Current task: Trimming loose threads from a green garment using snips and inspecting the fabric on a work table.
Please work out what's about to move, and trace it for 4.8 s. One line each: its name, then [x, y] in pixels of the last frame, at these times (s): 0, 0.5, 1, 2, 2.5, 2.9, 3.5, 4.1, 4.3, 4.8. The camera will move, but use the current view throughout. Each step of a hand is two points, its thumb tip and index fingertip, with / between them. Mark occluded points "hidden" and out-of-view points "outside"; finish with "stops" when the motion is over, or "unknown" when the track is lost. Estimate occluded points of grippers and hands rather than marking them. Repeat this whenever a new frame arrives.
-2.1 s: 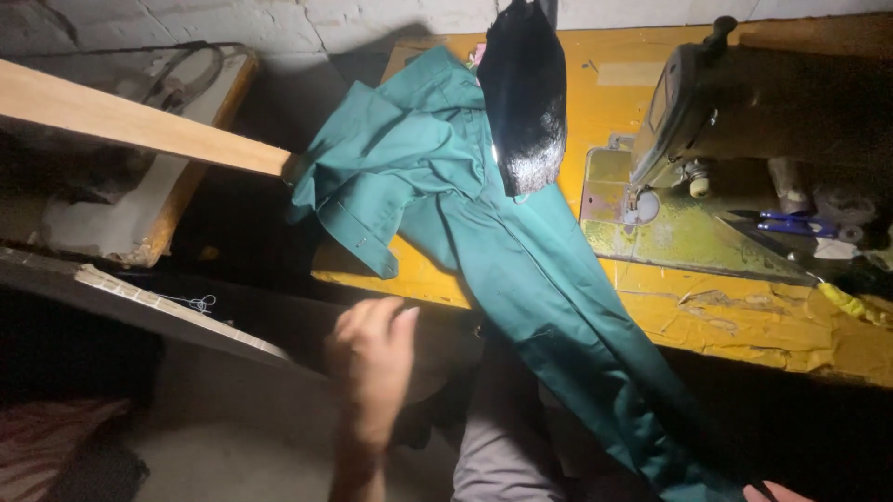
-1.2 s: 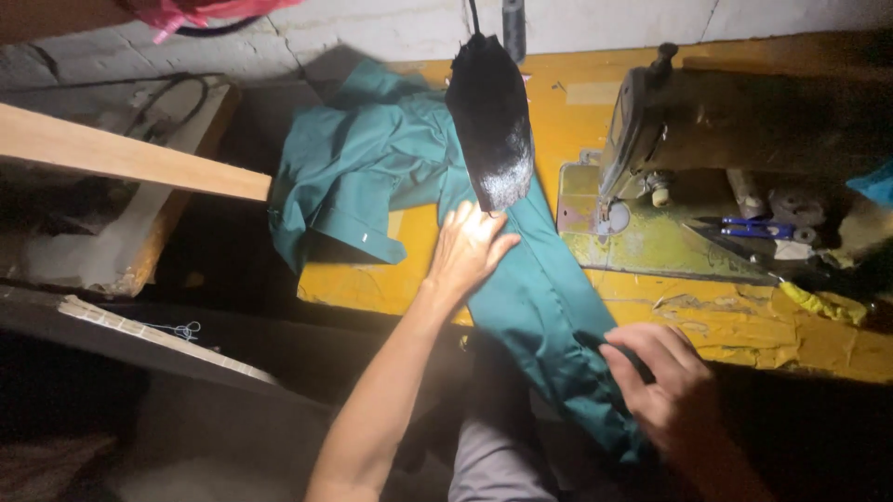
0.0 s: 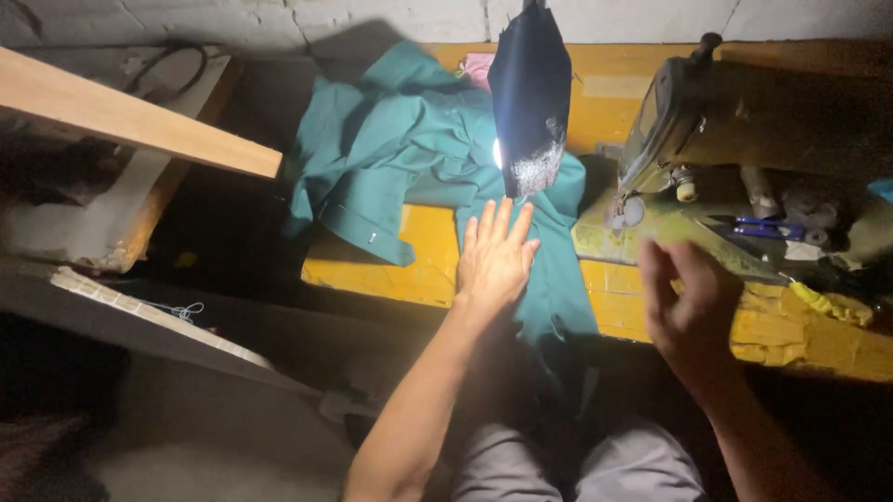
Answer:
teal green trousers: [467, 181] [461, 150] [467, 169] [480, 186] [480, 172] [477, 168] stops
left hand: [535, 243]/[527, 207] [499, 184]/[503, 142] [512, 402]/[510, 371] [575, 386]/[540, 323] [606, 325]/[603, 301] [564, 315]/[568, 308] [552, 318]/[562, 307] [552, 290]/[558, 298] [553, 293]/[552, 317] [497, 233]/[498, 237]
right hand: [641, 251]/[654, 288] [562, 390]/[581, 340] [576, 363]/[572, 348] [629, 365]/[627, 363] [650, 304]/[648, 291] [626, 309]/[635, 284] [622, 325]/[613, 311] [608, 333]/[603, 326] [649, 337]/[642, 330] [597, 412]/[615, 373]

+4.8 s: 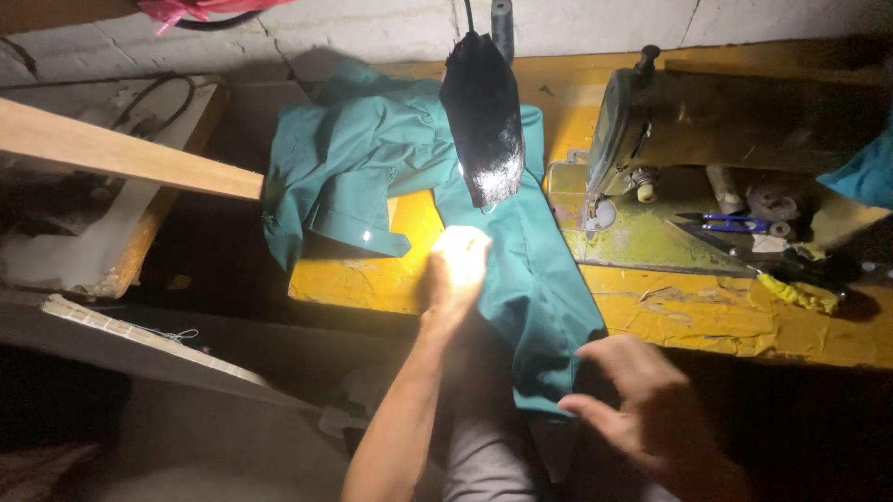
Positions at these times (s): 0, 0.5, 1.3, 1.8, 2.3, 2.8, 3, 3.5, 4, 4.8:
left hand: [476, 241]/[478, 244] [530, 398]/[526, 383] [525, 321]/[519, 314] [510, 348]/[519, 334] [525, 322]/[534, 317] [517, 323]/[527, 303] [534, 314]/[547, 286] [515, 274]/[521, 293] [509, 272]/[523, 274] [543, 302]/[545, 279]
right hand: [572, 409]/[588, 369] [598, 421]/[597, 396] [596, 337]/[606, 305] [590, 313]/[589, 339] [561, 351]/[575, 308] [551, 346]/[581, 337] [564, 342]/[590, 331] [550, 354]/[585, 328] [549, 312]/[565, 297] [565, 307]/[562, 279]

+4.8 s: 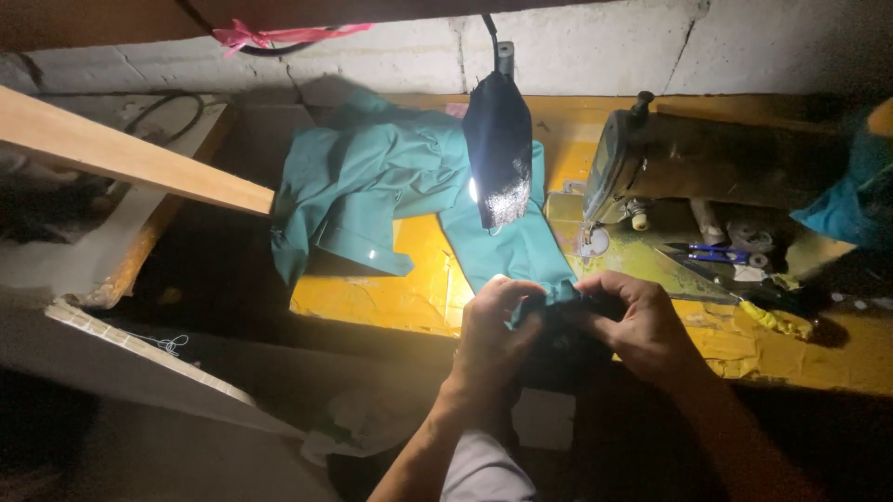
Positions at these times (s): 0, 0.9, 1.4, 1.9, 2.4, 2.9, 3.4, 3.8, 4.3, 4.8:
left hand: [543, 314]/[546, 293] [548, 316]/[557, 305] [549, 307]/[551, 299] [545, 304]/[546, 305] [536, 306]/[540, 305] [533, 358]/[540, 332] [551, 332]/[556, 327] [551, 360]/[549, 329] [510, 350]/[518, 340] [503, 371]/[512, 370]
right hand: [564, 318]/[561, 292] [573, 308]/[567, 305] [564, 306]/[552, 291] [569, 307]/[558, 291] [576, 320]/[575, 308] [581, 323]/[572, 300] [581, 350]/[571, 320] [574, 353]/[570, 340] [579, 350]/[596, 344] [567, 361]/[567, 329]

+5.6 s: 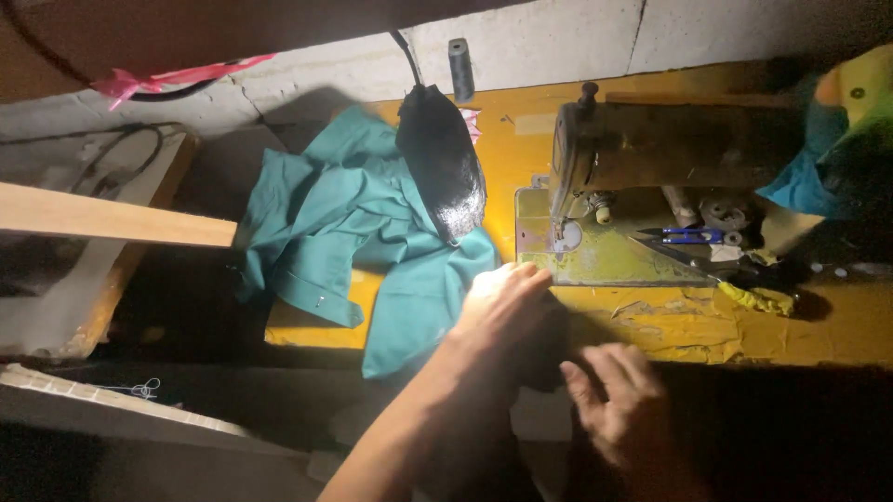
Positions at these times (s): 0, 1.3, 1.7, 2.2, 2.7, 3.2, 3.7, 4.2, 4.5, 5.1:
teal green trousers: [391, 244] [394, 242] [396, 233] [395, 232] [382, 220] [399, 224] [402, 215] [400, 221] [396, 223] [383, 210]
left hand: [553, 299]/[538, 308] [536, 263]/[533, 254] [527, 248]/[528, 241] [530, 248]/[527, 244] [546, 205]/[545, 207] [480, 278]/[488, 244] [550, 270]/[547, 271] [536, 264]/[546, 256] [532, 265]/[552, 245] [538, 244]/[555, 238]
right hand: [553, 375]/[565, 371] [573, 264]/[576, 250] [570, 250]/[568, 250] [559, 277]/[551, 269] [590, 265]/[579, 251] [570, 283]/[578, 276] [572, 291]/[562, 278] [575, 262]/[568, 252] [578, 263]/[573, 251] [580, 253]/[581, 241]

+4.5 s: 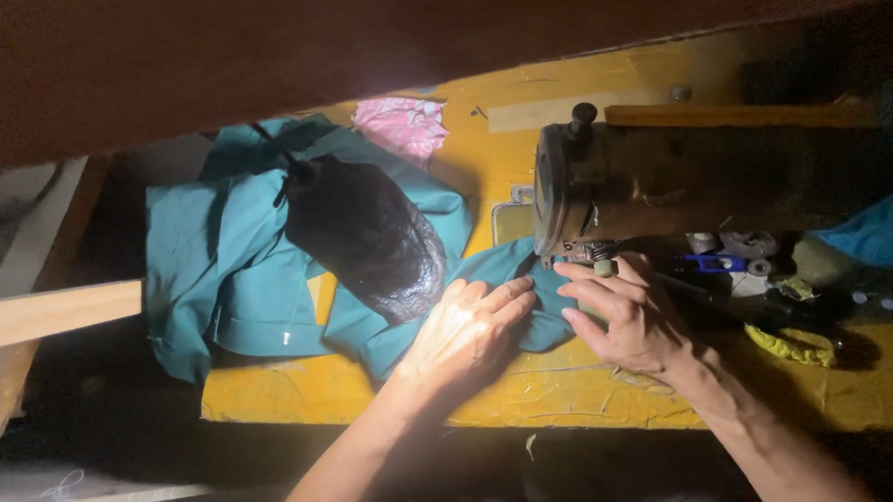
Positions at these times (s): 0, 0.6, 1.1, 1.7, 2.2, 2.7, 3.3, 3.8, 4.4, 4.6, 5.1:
teal green trousers: [335, 282] [315, 268] [331, 279] [324, 272] [334, 274] stops
blue thread snips: [709, 264] [709, 264] [709, 264] [709, 264] hidden hidden [669, 272] [653, 277] [587, 283] [585, 284] [655, 277]
left hand: [510, 327]/[534, 300] [516, 300]/[538, 288] [515, 333]/[544, 313] [512, 317]/[539, 301] [520, 330]/[535, 327] [524, 355]/[532, 332] [554, 281]/[535, 293] [516, 280]/[520, 295] [531, 276]/[527, 284] [531, 274]/[526, 284] [522, 274]/[520, 288]
right hand: [567, 313]/[561, 298] [569, 302]/[570, 287] [589, 318]/[563, 320] [592, 317]/[564, 311] [547, 286]/[548, 285] [573, 282]/[581, 281] [690, 279]/[688, 254] [671, 272]/[668, 264] [577, 300]/[589, 301] [573, 291]/[582, 290] [643, 282]/[638, 285]

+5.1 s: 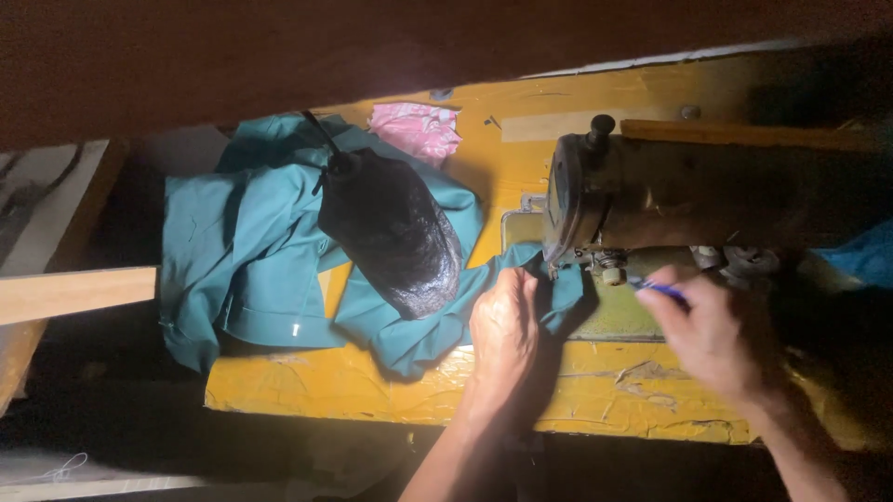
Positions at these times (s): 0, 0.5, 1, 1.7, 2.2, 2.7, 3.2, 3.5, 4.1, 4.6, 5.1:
blue thread snips: [659, 289] [706, 279] stops
left hand: [529, 279]/[526, 293] [528, 329]/[517, 299] [444, 309]/[452, 297] [514, 329]/[518, 339] [516, 328]/[537, 313] [518, 321]/[539, 296] [545, 367]/[527, 376] [530, 352]/[527, 358] [527, 347]/[533, 332] [523, 341]/[529, 340] [528, 349]/[545, 302]
right hand: [646, 294]/[641, 296] [555, 358]/[589, 349] [548, 363]/[574, 377] [554, 367]/[553, 357] [552, 369]/[546, 349] [553, 344]/[547, 328] [570, 349]/[566, 356] [567, 352]/[563, 359] [558, 325]/[570, 318] [572, 319]/[574, 324] [561, 325]/[562, 310]

